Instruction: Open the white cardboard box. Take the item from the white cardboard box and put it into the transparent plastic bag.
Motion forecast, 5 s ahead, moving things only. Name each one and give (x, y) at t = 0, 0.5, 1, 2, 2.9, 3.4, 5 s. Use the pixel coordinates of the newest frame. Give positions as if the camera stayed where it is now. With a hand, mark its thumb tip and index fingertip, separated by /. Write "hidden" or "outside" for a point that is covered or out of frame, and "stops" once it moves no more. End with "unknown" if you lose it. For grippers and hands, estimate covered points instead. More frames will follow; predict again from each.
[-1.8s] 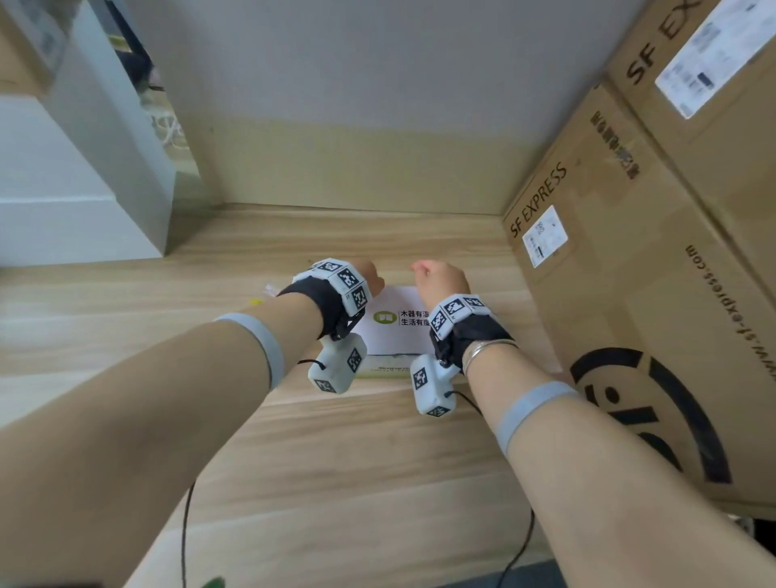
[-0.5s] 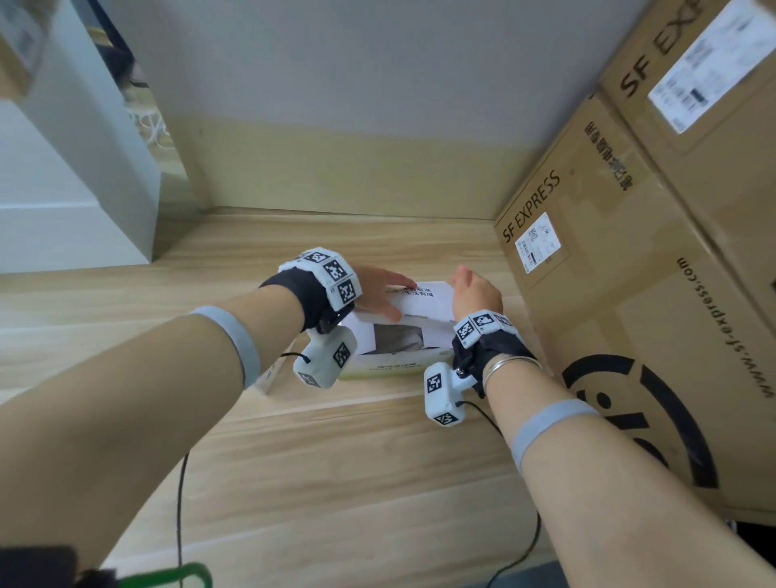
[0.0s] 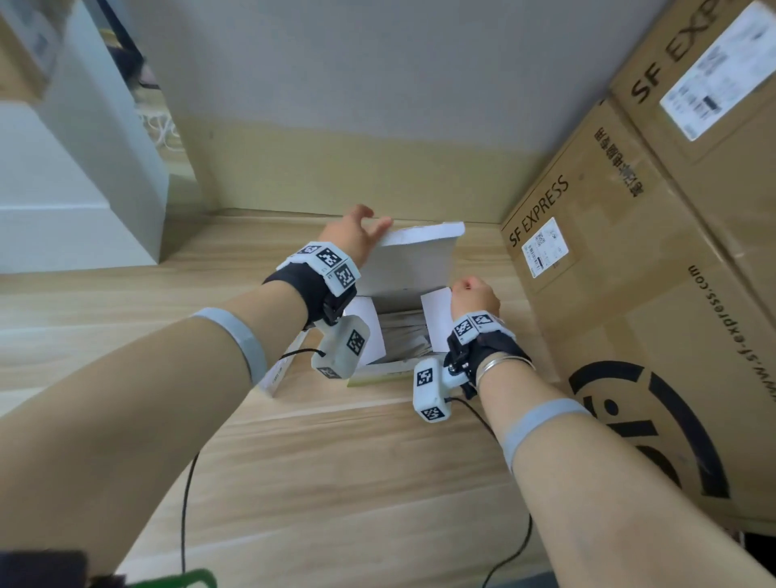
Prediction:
white cardboard box: (401, 320) (400, 322) (422, 320) (421, 326) (417, 319) stops
transparent plastic bag with yellow stripe: (281, 366) (281, 366) (281, 366) (281, 366) (279, 342) (278, 331) (284, 314)
left hand: (389, 216)/(371, 216) (391, 299)/(362, 253) (406, 314)/(391, 271) (394, 321)/(400, 275) (302, 301)/(310, 266) (261, 292)/(256, 290) (371, 315)/(356, 267)
right hand: (464, 283)/(450, 290) (424, 316)/(442, 273) (481, 301)/(486, 263) (471, 316)/(472, 299) (358, 281)/(341, 273) (318, 295)/(318, 306) (405, 302)/(394, 302)

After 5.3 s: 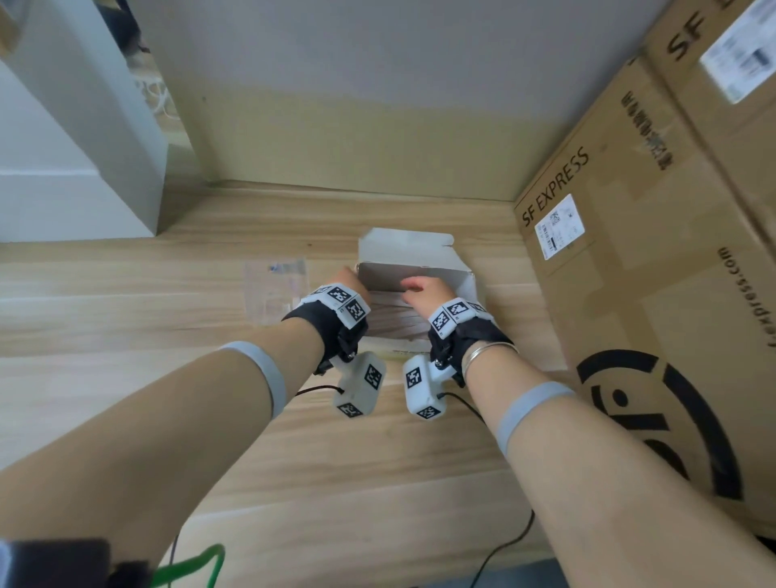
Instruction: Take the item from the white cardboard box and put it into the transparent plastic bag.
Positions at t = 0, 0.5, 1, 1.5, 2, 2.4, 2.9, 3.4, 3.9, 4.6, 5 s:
white cardboard box: (413, 299) (429, 282) (424, 284) (421, 285) (421, 280) (417, 300) (398, 299) (398, 299) (398, 299) (398, 299) (414, 307)
transparent plastic bag with yellow stripe: (276, 290) (276, 290) (276, 290) (276, 290) (276, 290) (276, 290) (285, 289) (293, 289) (291, 303) (283, 284) (283, 284)
bundle of paper-wrapped sticks: hidden hidden hidden hidden (389, 288) (391, 275) (350, 231) (257, 202) (292, 264) (278, 281) (278, 281)
left hand: (360, 292)/(349, 278) (368, 288)/(365, 254) (357, 294)/(363, 254) (353, 293)/(360, 251) (357, 291)/(359, 260) (369, 292)/(365, 277) (290, 248)/(308, 234) (263, 253)/(274, 258) (257, 252)/(273, 251) (328, 252)/(347, 236) (374, 301)/(362, 250)
right hand: (405, 294)/(399, 282) (411, 295)/(408, 269) (391, 326)/(395, 294) (390, 326)/(394, 311) (400, 307)/(397, 304) (372, 292)/(389, 296) (330, 233)/(348, 247) (236, 182)/(260, 208) (268, 265)/(298, 249) (362, 259)/(361, 264) (398, 296)/(390, 294)

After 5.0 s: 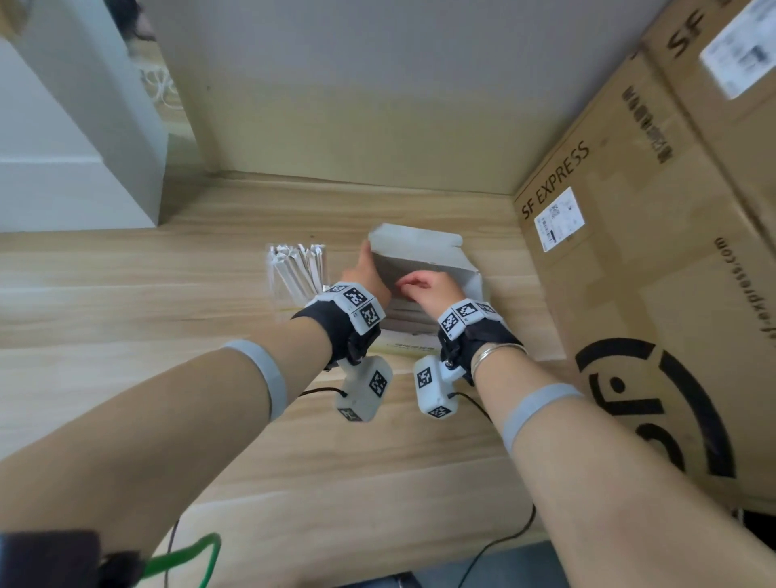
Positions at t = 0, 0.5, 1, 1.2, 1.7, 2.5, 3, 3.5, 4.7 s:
white cardboard box: (423, 295) (439, 284) (438, 285) (439, 286) (434, 284) (409, 288) stops
transparent plastic bag with yellow stripe: (297, 278) (297, 278) (297, 278) (297, 278) (297, 278) (297, 278) (305, 289) (288, 292) (296, 287)
bundle of paper-wrapped sticks: hidden hidden hidden hidden (401, 278) (393, 229) (330, 203) (307, 238) hidden
left hand: (380, 291)/(367, 241) (366, 291)/(354, 244) (367, 287)/(368, 241) (370, 287)/(368, 243) (360, 294)/(355, 231) (313, 244)/(332, 223) (271, 256)/(280, 239) (267, 248)/(278, 240) (308, 227)/(316, 212)
right hand: (403, 286)/(395, 285) (400, 298)/(399, 284) (390, 314)/(394, 312) (388, 317)/(394, 321) (397, 293)/(395, 293) (364, 223)/(374, 239) (299, 172)/(308, 195) (273, 237)/(279, 238) (388, 244)/(370, 242)

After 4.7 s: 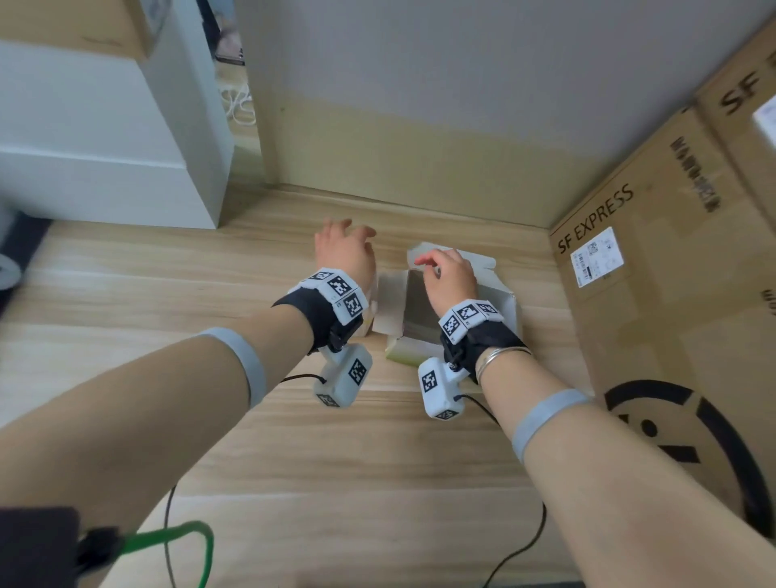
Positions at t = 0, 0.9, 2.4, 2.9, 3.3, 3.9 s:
white cardboard box: (455, 310) (491, 308) (474, 314) (462, 315) stops
transparent plastic bag with yellow stripe: (370, 303) (370, 303) (370, 303) (370, 303) (370, 303) (347, 292)
bundle of paper-wrapped sticks: hidden hidden (436, 308) (462, 278) (427, 237) (376, 218)
left hand: (361, 243)/(368, 229) (411, 304)/(413, 257) (408, 303)/(410, 278) (391, 280)/(412, 261) (369, 275)/(357, 248) (334, 263)/(346, 254)
right hand: (433, 265)/(415, 262) (449, 319)/(442, 309) (428, 326)/(435, 325) (443, 257)/(443, 288) (401, 212)/(407, 241) (352, 182)/(357, 212)

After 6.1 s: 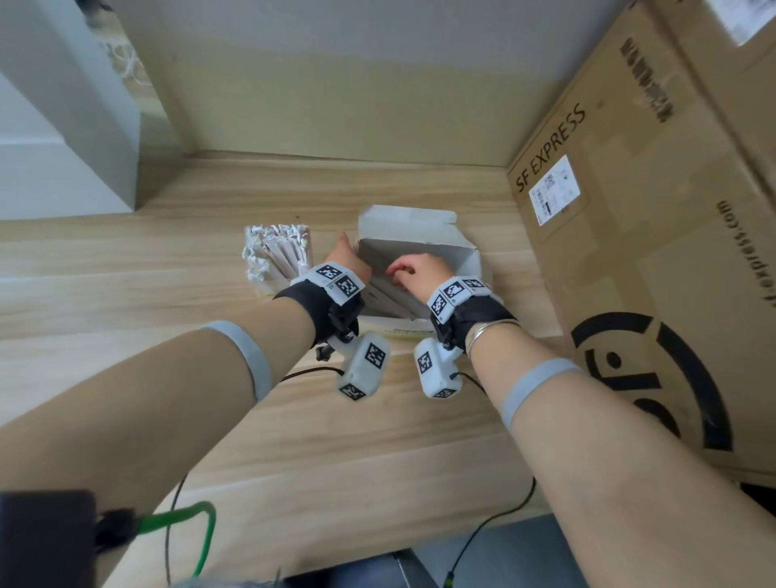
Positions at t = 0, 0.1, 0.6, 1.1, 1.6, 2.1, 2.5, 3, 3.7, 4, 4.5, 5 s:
white cardboard box: (417, 274) (422, 271) (427, 256) (427, 254) (427, 259) (430, 260) (420, 276) (411, 269) stops
transparent plastic bag with yellow stripe: (278, 259) (278, 259) (278, 259) (278, 259) (278, 259) (278, 259) (278, 259) (278, 259) (304, 271) (291, 265) (292, 282) (291, 280)
bundle of paper-wrapped sticks: hidden hidden hidden hidden (381, 289) (383, 270) (391, 252) (376, 213) (310, 172) (273, 176) (303, 234) hidden
left hand: (357, 267)/(341, 234) (360, 269)/(356, 240) (355, 265)/(358, 225) (352, 266)/(359, 216) (351, 269)/(354, 214) (361, 268)/(347, 217) (355, 271)/(352, 226) (333, 239)/(349, 204) (280, 243)/(283, 219) (265, 243)/(279, 220) (263, 240)/(277, 218) (270, 240)/(277, 220)
right hand: (399, 270)/(386, 271) (399, 273)/(392, 267) (405, 282)/(405, 265) (397, 294)/(401, 284) (402, 307)/(407, 295) (392, 290)/(394, 293) (365, 265)/(377, 273) (348, 212)/(358, 228) (267, 149)/(285, 180) (230, 138)/(233, 164) (274, 243)/(290, 214) (272, 224)/(261, 192)

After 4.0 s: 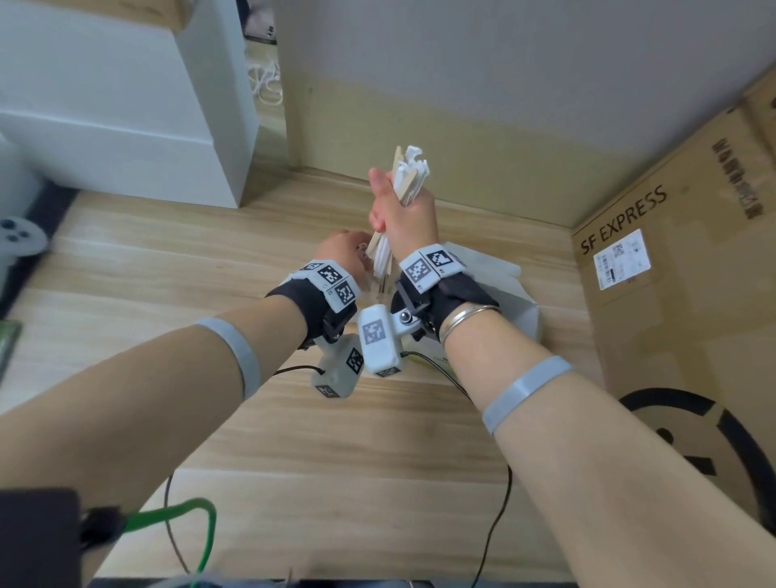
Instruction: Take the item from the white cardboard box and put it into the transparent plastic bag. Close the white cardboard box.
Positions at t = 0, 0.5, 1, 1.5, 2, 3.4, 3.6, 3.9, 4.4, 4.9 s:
transparent plastic bag with yellow stripe: (376, 282) (373, 298) (373, 296) (375, 296) (377, 288) (379, 187) (379, 187) (381, 186) (383, 174) (382, 195)
bundle of paper-wrapped sticks: (398, 206) (392, 257) hidden hidden hidden hidden hidden hidden hidden hidden
left hand: (358, 258)/(371, 241) (357, 256)/(370, 238) (364, 257)/(370, 240) (364, 251)/(371, 240) (363, 238)/(351, 222) (354, 151)/(363, 172) (354, 154)/(363, 172) (356, 158)/(363, 178) (397, 167)/(390, 154) (446, 255)/(427, 226)
right hand: (371, 170)/(369, 191) (367, 260)/(383, 237) (372, 244)/(366, 214) (378, 251)/(367, 225) (397, 241)/(393, 268) (409, 157)/(407, 184) (407, 156)/(405, 186) (406, 151)/(406, 190) (445, 177)/(435, 207) (481, 247)/(464, 257)

